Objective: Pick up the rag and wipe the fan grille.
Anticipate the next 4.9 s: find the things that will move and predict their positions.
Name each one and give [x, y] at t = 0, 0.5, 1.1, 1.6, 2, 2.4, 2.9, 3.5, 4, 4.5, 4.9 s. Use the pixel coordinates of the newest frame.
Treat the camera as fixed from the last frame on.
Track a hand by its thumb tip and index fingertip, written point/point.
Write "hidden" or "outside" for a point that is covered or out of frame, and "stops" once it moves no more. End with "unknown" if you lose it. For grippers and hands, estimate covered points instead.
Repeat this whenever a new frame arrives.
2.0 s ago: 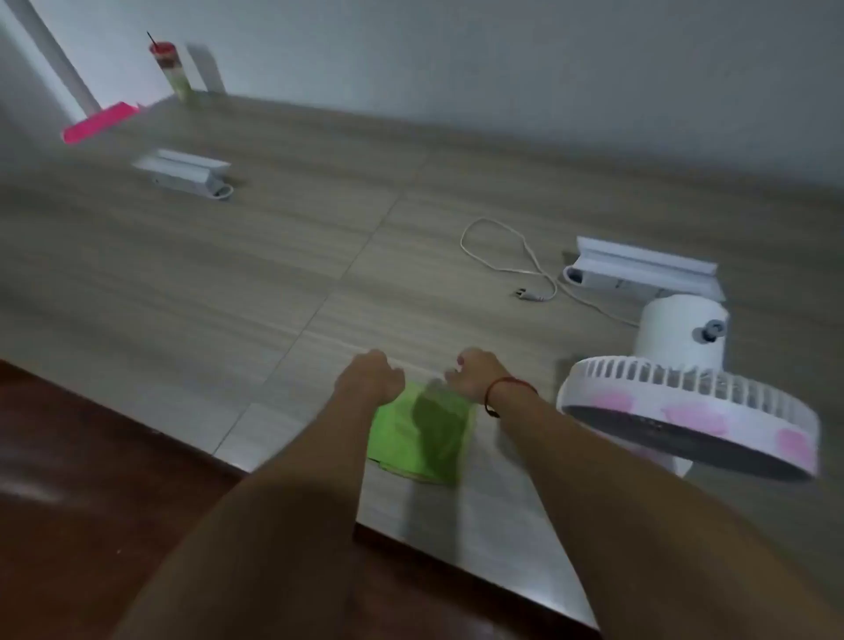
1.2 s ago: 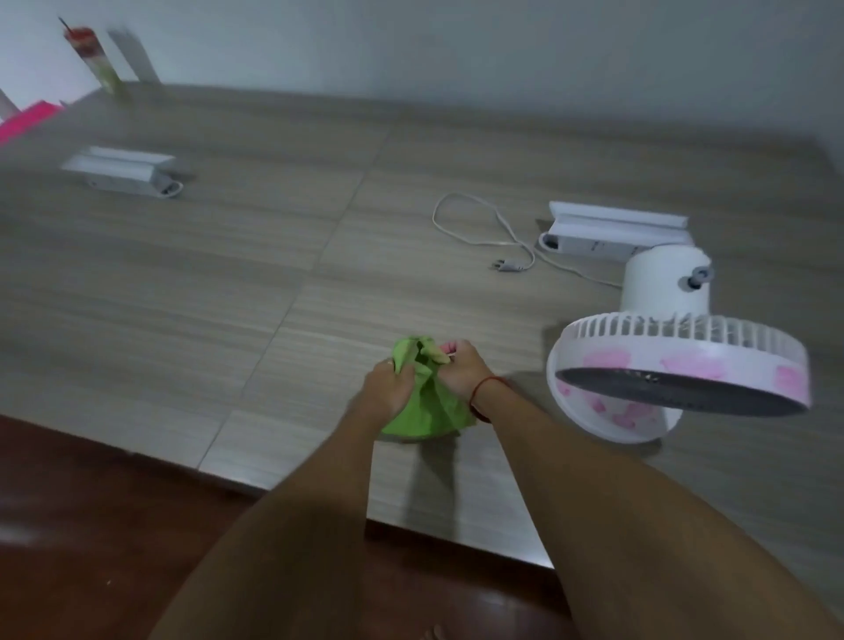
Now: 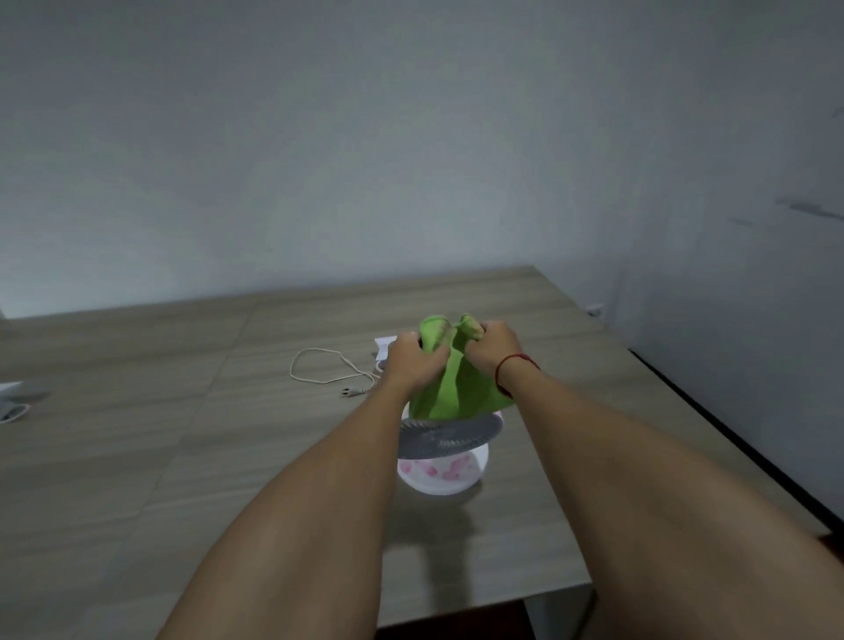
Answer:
green rag: [452, 375] [444, 401] [451, 360] [421, 359] [469, 388] [428, 345] [446, 356] [465, 370] [440, 337] [467, 394] [454, 333]
white desk fan: [446, 430] [433, 419] [420, 390] [415, 391] [422, 384] [413, 380] [419, 378] [423, 370] [421, 368] [426, 365] [423, 360]
left hand: [454, 339]/[443, 355] [416, 375]/[417, 395] [388, 356]/[396, 378] [385, 362]/[380, 373] [389, 360]/[382, 370] [390, 351]/[384, 351] [386, 350]/[383, 355] [387, 345]/[379, 344] [390, 344]/[386, 357] [388, 344]/[380, 340] [390, 337]/[387, 346]
right hand: [469, 346]/[464, 347] [442, 381]/[458, 360] [466, 352]/[460, 360] [429, 354]/[435, 333] [481, 366]/[471, 379] [435, 337]/[441, 329] [460, 340]/[454, 348] [468, 353]/[454, 361] [455, 325]/[449, 340] [462, 368]/[449, 375] [465, 325]/[453, 337]

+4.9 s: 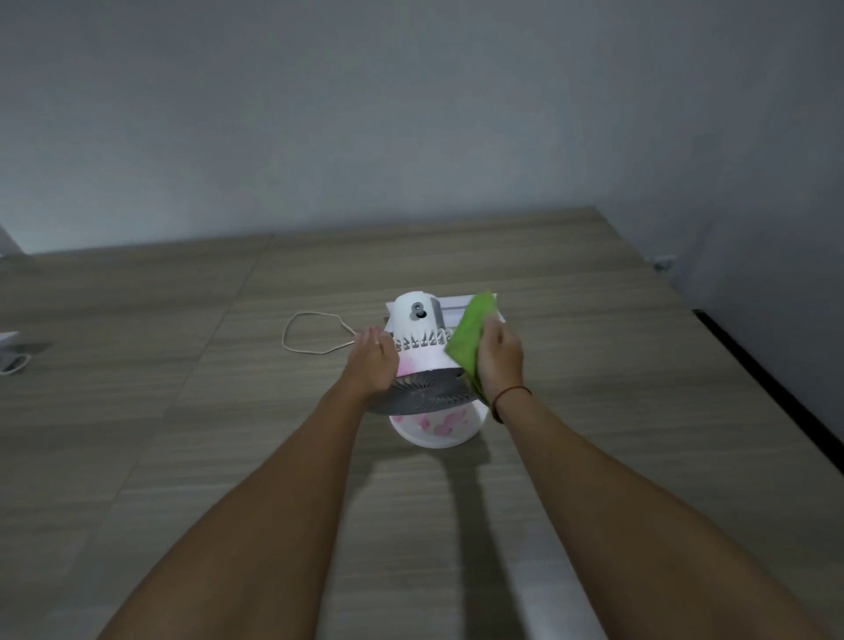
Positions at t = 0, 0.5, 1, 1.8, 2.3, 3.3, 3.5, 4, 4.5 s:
green rag: [470, 338] [427, 364] [401, 318] [421, 357] [403, 348] [414, 349] [384, 339] [415, 339] [375, 384]
white desk fan: [426, 368] [435, 375] [428, 382] [428, 377] [437, 370] [433, 363] [431, 359] [424, 356] [421, 348]
left hand: [383, 331]/[382, 337] [383, 340]/[387, 349] [356, 291]/[375, 328] [451, 353]/[416, 314] [389, 344]/[373, 330] [412, 338]/[401, 306] [362, 332]/[364, 331] [404, 333]/[394, 306] [356, 354]/[378, 364]
right hand: [490, 318]/[472, 335] [460, 336]/[463, 332] [420, 263]/[393, 289] [473, 343]/[461, 352] [479, 336]/[471, 347] [473, 331]/[470, 343] [476, 330]/[469, 341] [445, 306]/[441, 330] [460, 310]/[458, 333]

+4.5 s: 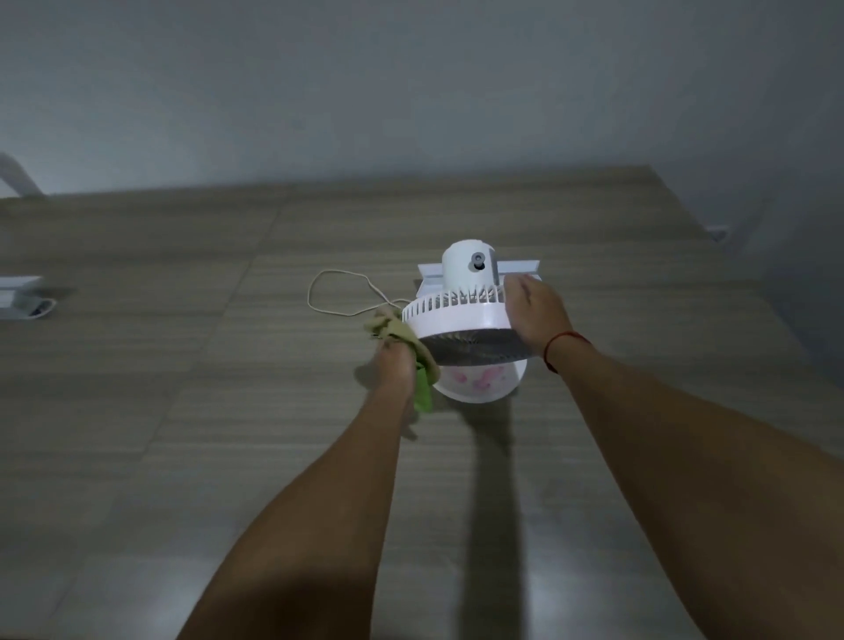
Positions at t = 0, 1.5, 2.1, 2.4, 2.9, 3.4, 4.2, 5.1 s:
green rag: [413, 356] [426, 302] [434, 294] [476, 316] [482, 309] [536, 331] [501, 280] [469, 298]
left hand: [393, 324]/[415, 334] [409, 298]/[422, 304] [424, 284]/[426, 284] [525, 292]/[512, 261] [432, 290]/[424, 279] [431, 293]/[425, 281] [430, 288]/[424, 277] [445, 291]/[441, 309]
right hand: [515, 281]/[511, 308] [514, 279]/[508, 308] [517, 267]/[500, 300] [528, 231]/[487, 274] [485, 284]/[516, 252] [566, 313]/[541, 314] [524, 265]/[513, 267] [509, 287]/[503, 282]

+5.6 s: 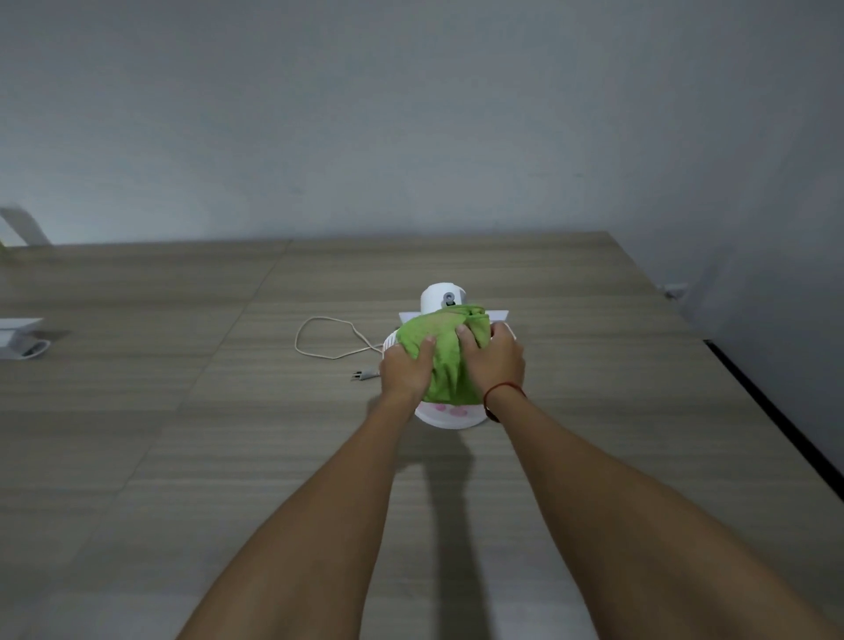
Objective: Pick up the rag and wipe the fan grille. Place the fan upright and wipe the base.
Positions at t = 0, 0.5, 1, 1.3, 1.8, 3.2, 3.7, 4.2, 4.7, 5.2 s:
green rag: [446, 351] [447, 402] [445, 435] [445, 467] [439, 472] [452, 532] [452, 532] [452, 532] [452, 532] [459, 544]
white desk fan: [447, 355] [447, 355] [447, 355] [447, 355] [447, 355] [449, 342] [448, 382] [450, 434] [454, 466] [454, 466]
left hand: [430, 334]/[425, 346] [433, 386]/[437, 393] [429, 413]/[419, 409] [431, 458]/[394, 429] [427, 482]/[420, 461] [411, 394]/[406, 377] [404, 437]/[399, 414] [400, 494]/[393, 464] [391, 534]/[385, 527] [431, 574]/[419, 551]
right hand: [463, 324]/[476, 340] [468, 371]/[459, 367] [465, 405]/[460, 406] [469, 442]/[478, 435] [452, 481]/[454, 464] [488, 398]/[494, 390] [487, 434]/[492, 421] [495, 487]/[501, 471] [508, 523]/[515, 511] [474, 552]/[479, 542]

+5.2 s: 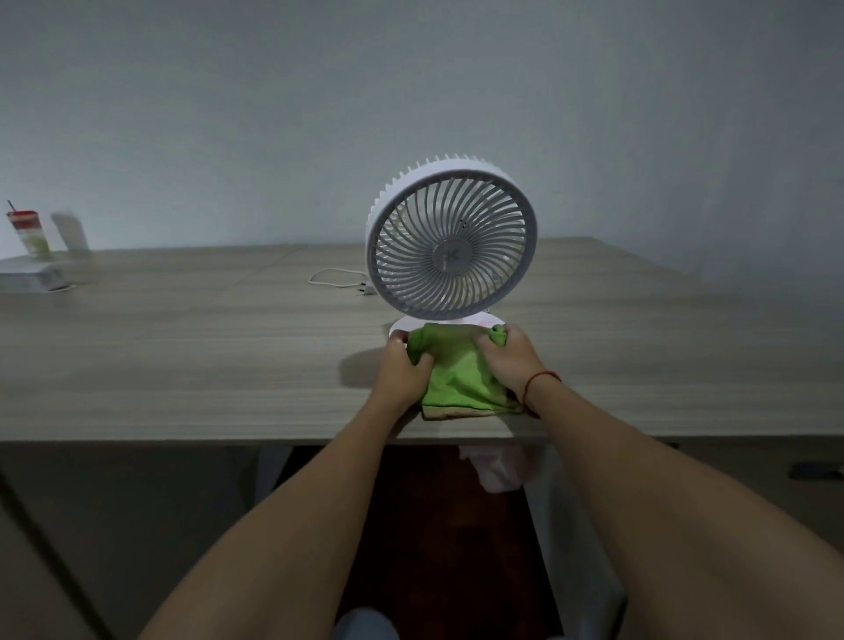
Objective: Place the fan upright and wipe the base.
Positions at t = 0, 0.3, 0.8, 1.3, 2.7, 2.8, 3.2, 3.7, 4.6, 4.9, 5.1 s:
green rag: [459, 372] [496, 362] [511, 354] [503, 350] [500, 353] [491, 353] [492, 357] [486, 353] [487, 358] [489, 350] [482, 353]
left hand: [431, 351]/[419, 340] [418, 339]/[389, 328] [441, 352]/[399, 327] [442, 352]/[402, 331] [441, 355]/[405, 335] [441, 354]/[404, 331] stops
right hand: [473, 330]/[478, 338] [528, 326]/[545, 322] [508, 319]/[505, 331] [471, 328]/[483, 331] [484, 325]/[487, 325] [470, 326]/[475, 320] [478, 343]/[480, 326] [462, 334]/[468, 326] [474, 349]/[473, 327] [464, 336]/[479, 320] [460, 341]/[466, 324]

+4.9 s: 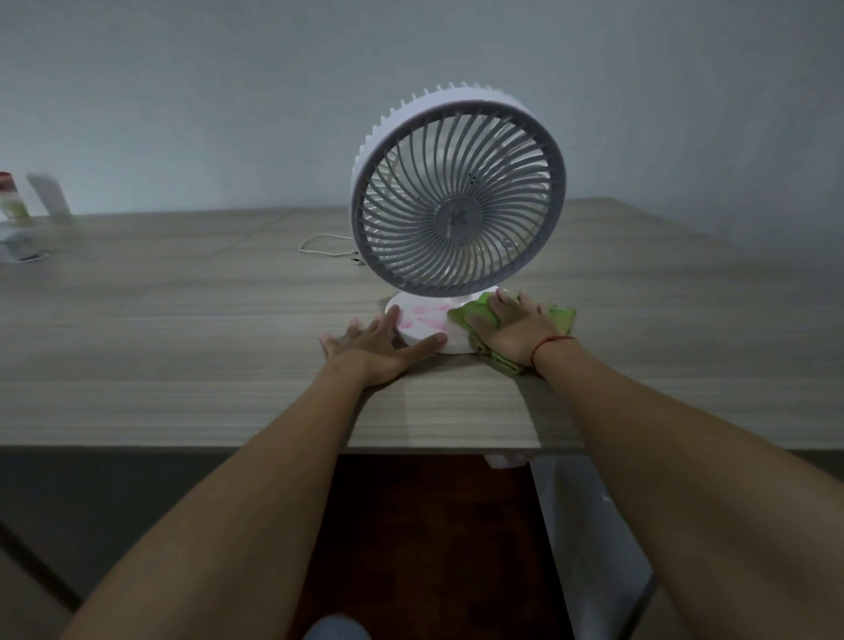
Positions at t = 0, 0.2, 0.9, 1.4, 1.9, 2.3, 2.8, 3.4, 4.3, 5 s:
green rag: [498, 330] [491, 334] [482, 333] [492, 349] [438, 347] [432, 351] [425, 348] [367, 340] [364, 330] [393, 321]
left hand: [443, 341]/[397, 305] [443, 340]/[396, 304] [441, 338]/[395, 303] [454, 308]/[411, 336] [425, 298]/[422, 324] [410, 313]/[380, 295] [473, 326]/[470, 315] [414, 326]/[418, 300] [409, 303]/[395, 297] [448, 303]/[448, 305]
right hand: [470, 316]/[487, 297] [465, 323]/[472, 302] [451, 322]/[459, 311] [509, 327]/[543, 339] [458, 307]/[438, 311] [460, 296]/[460, 325] [494, 325]/[484, 312] [494, 322]/[487, 312] [494, 321]/[494, 323] [495, 316]/[494, 317]

